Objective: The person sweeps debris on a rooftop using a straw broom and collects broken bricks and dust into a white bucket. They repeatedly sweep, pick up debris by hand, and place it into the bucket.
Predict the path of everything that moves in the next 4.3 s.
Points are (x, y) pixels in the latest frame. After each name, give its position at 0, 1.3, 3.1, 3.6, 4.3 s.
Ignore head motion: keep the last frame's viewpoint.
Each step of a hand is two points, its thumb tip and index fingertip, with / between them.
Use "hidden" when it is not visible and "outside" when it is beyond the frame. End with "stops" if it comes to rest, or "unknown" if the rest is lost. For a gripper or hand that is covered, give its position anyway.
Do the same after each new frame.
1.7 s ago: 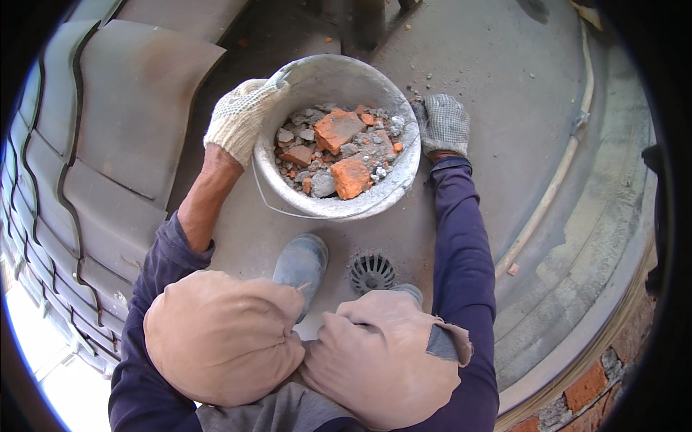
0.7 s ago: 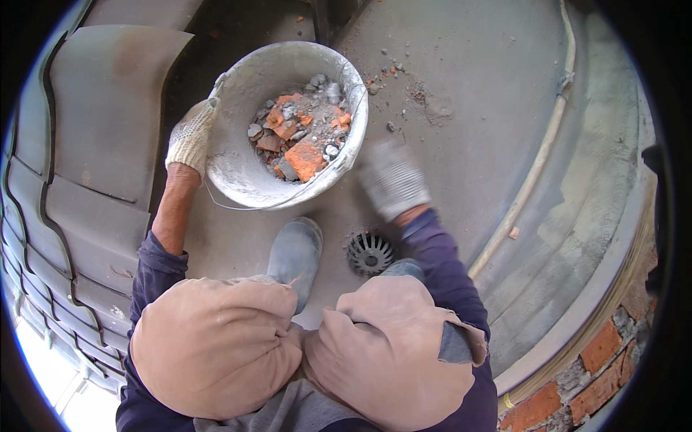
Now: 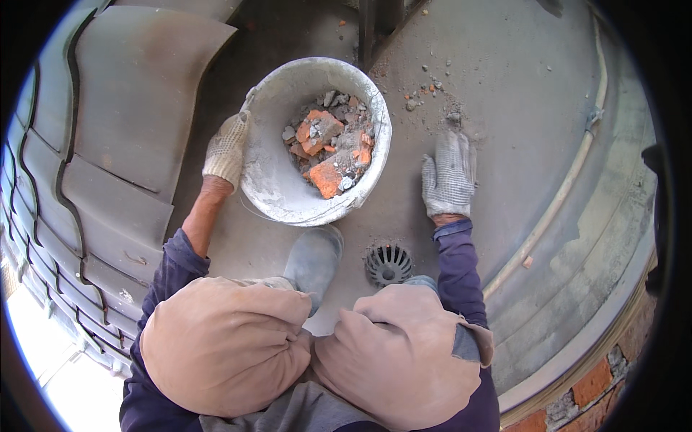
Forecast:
white bucket with rubble: (314, 141) (314, 154) (304, 154) (301, 151) (297, 147)
small brick and mortar crumbs: (430, 93) (430, 93) (430, 93) (430, 93) (446, 129)
right hand: (417, 160)/(427, 140) (418, 16)/(431, 5) (438, 73)/(439, 52) (493, 94)/(505, 82) (454, 138)/(492, 133)

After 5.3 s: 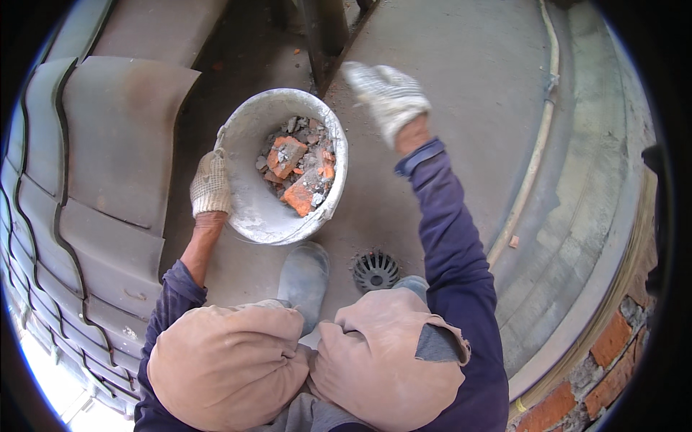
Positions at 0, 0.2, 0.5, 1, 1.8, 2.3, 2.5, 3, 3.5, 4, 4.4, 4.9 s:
small brick and mortar crumbs: (397, 125) (395, 124) (395, 124) (395, 124) (395, 131) (395, 135) (408, 156) stops
right hand: (349, 91)/(345, 69) (259, 153)/(255, 132) (255, 187)/(249, 172) (413, 127)/(442, 103) (361, 117)/(365, 101) (402, 140)/(396, 121) (406, 118)/(406, 107) (325, 163)/(321, 127) (346, 130)/(376, 101) (367, 143)/(361, 126) (407, 157)/(403, 144) (308, 166)/(292, 137)

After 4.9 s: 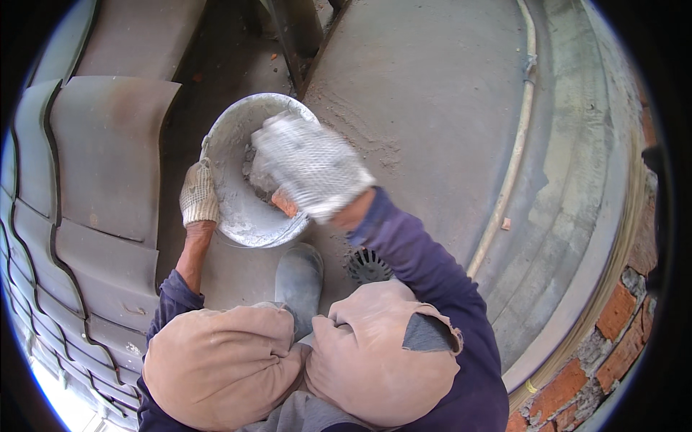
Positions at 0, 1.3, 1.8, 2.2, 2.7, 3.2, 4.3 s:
small brick and mortar crumbs: (390, 149) (390, 149) (390, 149) (390, 149) (370, 135) hidden (375, 142)
right hand: (291, 166)/(273, 139) (311, 106)/(316, 94) (334, 146)/(328, 135) (396, 127)/(399, 108) (376, 122)/(390, 103) (373, 146)/(370, 126) (376, 172)/(400, 144)

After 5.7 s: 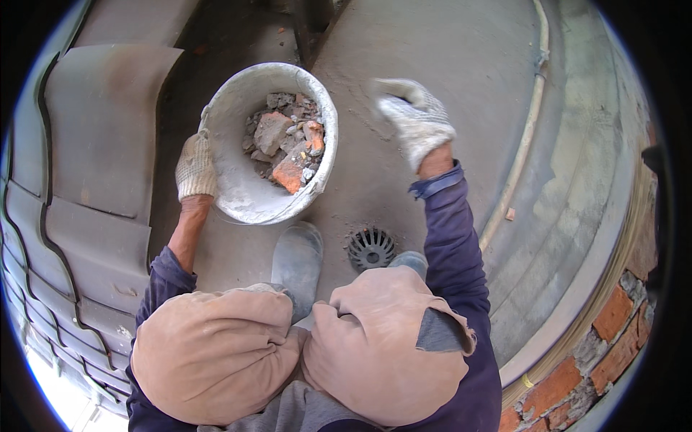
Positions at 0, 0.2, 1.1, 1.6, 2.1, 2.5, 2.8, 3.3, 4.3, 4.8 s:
white bucket with rubble: (269, 144) (262, 144) (253, 150) (254, 149) (261, 142) (263, 142) (266, 143) (273, 140) (254, 146) (258, 146)
left hand: (204, 140)/(203, 136) (202, 138)/(201, 137) (194, 146)/(196, 143) (198, 144)/(200, 140) (208, 136)/(211, 138) (214, 139)/(216, 135) (216, 140)/(213, 142) (216, 138)/(216, 138) (206, 164)/(204, 165) (209, 166)/(203, 165)
right hand: (381, 106)/(376, 95) (278, 139)/(264, 117) (324, 121)/(332, 98) (375, 117)/(373, 103) (434, 147)/(448, 122) (408, 166)/(447, 153) (347, 141)/(362, 110) (416, 126)/(417, 111) (313, 92)/(323, 63) (335, 96)/(329, 75)

